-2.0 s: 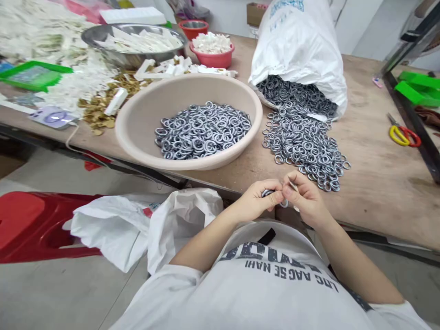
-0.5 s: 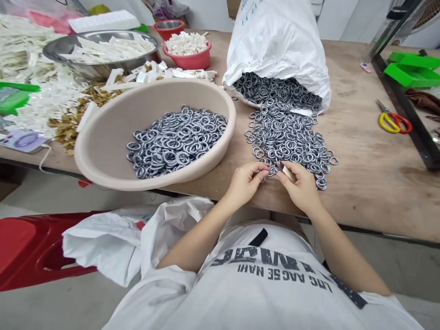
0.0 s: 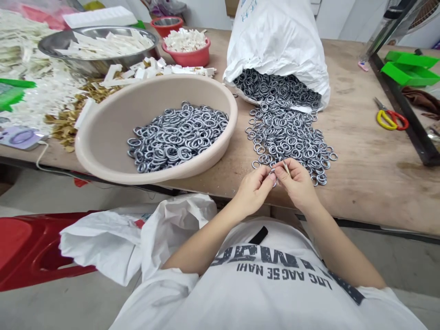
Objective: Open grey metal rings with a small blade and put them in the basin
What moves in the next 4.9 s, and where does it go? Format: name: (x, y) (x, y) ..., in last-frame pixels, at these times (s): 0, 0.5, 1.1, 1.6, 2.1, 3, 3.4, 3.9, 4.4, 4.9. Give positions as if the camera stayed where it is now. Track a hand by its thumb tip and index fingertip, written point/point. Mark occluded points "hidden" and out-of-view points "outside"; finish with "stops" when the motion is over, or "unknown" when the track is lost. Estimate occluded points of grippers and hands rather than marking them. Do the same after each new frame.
small blade with white handle: (287, 170) (287, 174) (275, 191) (274, 185) (276, 182) (275, 188) (267, 195) (264, 175) (273, 188) (273, 197)
bunch of grey metal rings: (273, 175) (273, 185) (272, 184) (251, 180) (254, 183) (261, 188) (263, 188) (237, 189) (264, 187) (263, 193)
left hand: (274, 175)/(274, 183) (273, 178)/(274, 190) (272, 179)/(269, 191) (251, 176)/(254, 169) (262, 180)/(264, 179) (261, 181)/(262, 198) (262, 182)/(259, 195) (239, 181)/(243, 173) (261, 183)/(266, 195) (262, 184)/(261, 201)
right hand: (276, 169)/(276, 170) (277, 177)/(271, 177) (269, 197)/(281, 204) (273, 186)/(271, 180) (276, 185)/(276, 184) (269, 193)/(269, 192) (262, 201)/(273, 208) (263, 180)/(264, 174) (263, 190)/(264, 185) (269, 201)/(276, 208)

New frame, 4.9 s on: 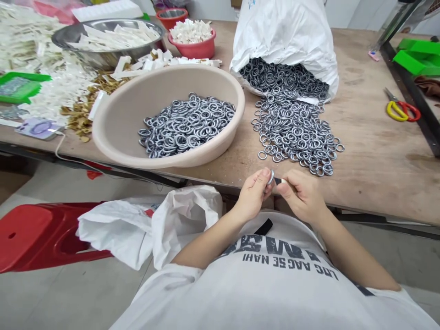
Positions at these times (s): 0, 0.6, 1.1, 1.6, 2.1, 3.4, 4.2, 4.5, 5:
small blade with white handle: (280, 182) (271, 166) (265, 157) (275, 182) (271, 186) (285, 168) (273, 180) (280, 157) (281, 158)
bunch of grey metal rings: (270, 178) (272, 189) (239, 180) (264, 177) (266, 181) (270, 171) (266, 180) (255, 185) (247, 179)
left hand: (269, 169)/(269, 186) (272, 178)/(268, 196) (240, 163)/(247, 169) (261, 168)/(267, 180) (263, 169)/(265, 185) (275, 171)/(272, 176) (270, 169)/(267, 182) (262, 170)/(258, 186) (248, 160)/(252, 172)
right hand: (277, 185)/(283, 193) (278, 167)/(284, 180) (264, 160)/(265, 162) (265, 183)/(266, 183) (268, 192)/(278, 197) (275, 166)/(279, 177) (270, 184)/(281, 192) (273, 159)/(280, 160) (282, 161)/(287, 161)

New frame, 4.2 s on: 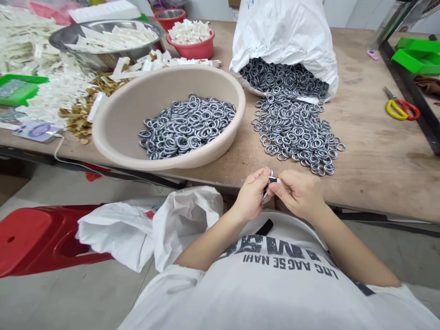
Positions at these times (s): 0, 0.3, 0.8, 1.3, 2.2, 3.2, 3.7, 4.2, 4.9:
small blade with white handle: (276, 180) (281, 157) (283, 158) (285, 179) (274, 181) (286, 167) (291, 168) (289, 177) (289, 169)
bunch of grey metal rings: (269, 180) (257, 185) (249, 180) (271, 179) (269, 182) (269, 176) (275, 176) (269, 179) (272, 182)
left hand: (272, 169)/(270, 182) (265, 170)/(261, 186) (250, 160)/(254, 172) (270, 165)/(272, 177) (269, 166)/(270, 180) (268, 162)/(275, 166) (277, 170)/(280, 160) (274, 169)/(270, 174) (272, 172)/(275, 182)
right hand: (272, 184)/(284, 192) (275, 159)/(282, 160) (283, 160)/(288, 160) (277, 178)/(278, 180) (270, 187)/(282, 191) (277, 161)/(273, 171) (282, 160)/(281, 168) (278, 171)/(278, 178) (281, 169)/(282, 178)

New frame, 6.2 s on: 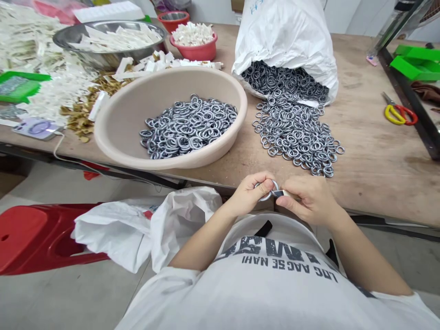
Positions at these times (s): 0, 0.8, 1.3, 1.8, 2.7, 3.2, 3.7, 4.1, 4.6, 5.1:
small blade with white handle: (280, 193) (270, 155) (288, 170) (295, 166) (294, 165) (221, 94) (266, 139) (289, 162) (295, 166) (286, 174)
bunch of grey metal rings: (267, 190) (251, 183) (271, 174) (275, 181) (270, 183) hidden hidden hidden hidden hidden
bunch of grey metal rings: hidden hidden hidden hidden hidden hidden hidden (274, 156) (278, 168) (273, 171)
left hand: (274, 182)/(273, 191) (254, 168)/(257, 172) (266, 161)/(271, 169) (275, 168)/(277, 180) (277, 173)/(278, 186) (186, 99)/(188, 94) (269, 153)/(269, 146) (271, 158)/(272, 152) (280, 164)/(281, 167) (274, 165)/(272, 180)
right hand: (277, 199)/(295, 202) (272, 158)/(274, 154) (280, 165)/(279, 172) (284, 168)/(286, 173) (291, 167)/(288, 171) (207, 99)/(210, 87) unknown

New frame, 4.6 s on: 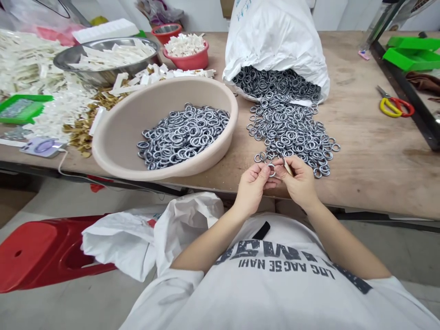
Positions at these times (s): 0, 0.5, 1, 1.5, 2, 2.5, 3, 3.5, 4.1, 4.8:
small blade with white handle: (287, 168) (279, 176) (272, 180) (258, 185) (260, 160) (275, 162) (279, 164) (287, 161) (286, 160) (272, 176)
bunch of grey metal rings: (271, 171) (266, 175) (267, 179) (252, 178) (248, 182) (254, 172) (266, 166) (274, 163) (274, 163) (270, 170)
left hand: (271, 167)/(275, 170) (266, 168)/(266, 183) (265, 174)/(265, 189) (250, 172)/(252, 185) (246, 178)/(253, 185) (250, 168)/(255, 171) (264, 160)/(265, 169) (274, 159)/(273, 171) (274, 155)/(274, 167) (269, 160)/(270, 176)
right hand: (276, 167)/(274, 165) (271, 180)/(274, 180) (269, 182)/(279, 190) (255, 192)/(265, 194) (256, 165)/(261, 165) (262, 163)/(263, 168) (271, 167)/(275, 158) (275, 165)/(276, 159) (279, 157)/(273, 158) (271, 181)/(277, 183)

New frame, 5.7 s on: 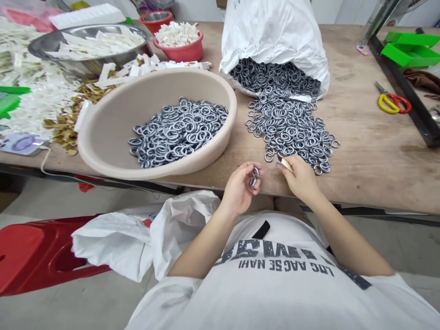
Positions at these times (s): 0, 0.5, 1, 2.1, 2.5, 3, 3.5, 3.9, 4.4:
small blade with white handle: (285, 163) (283, 177) (282, 174) (278, 163) (277, 160) (280, 176) (270, 182) (271, 167) (271, 154)
bunch of grey metal rings: (253, 178) (272, 176) (272, 175) (270, 193) (244, 184) (268, 181) (265, 177) (272, 189) (242, 182)
left hand: (258, 165)/(261, 166) (270, 169)/(272, 179) (273, 172)/(277, 180) (268, 175)/(266, 194) (247, 166)/(252, 173) (268, 170)/(269, 183) (268, 168)/(267, 181) (271, 177)/(268, 192) (247, 166)/(253, 163)
right hand: (279, 166)/(280, 167) (271, 182)/(272, 171) (272, 181)/(270, 173) (278, 158)/(281, 167) (271, 162)/(271, 163) (269, 179)/(272, 173) (267, 188)/(276, 190) (282, 163)/(285, 171) (272, 157)/(273, 156)

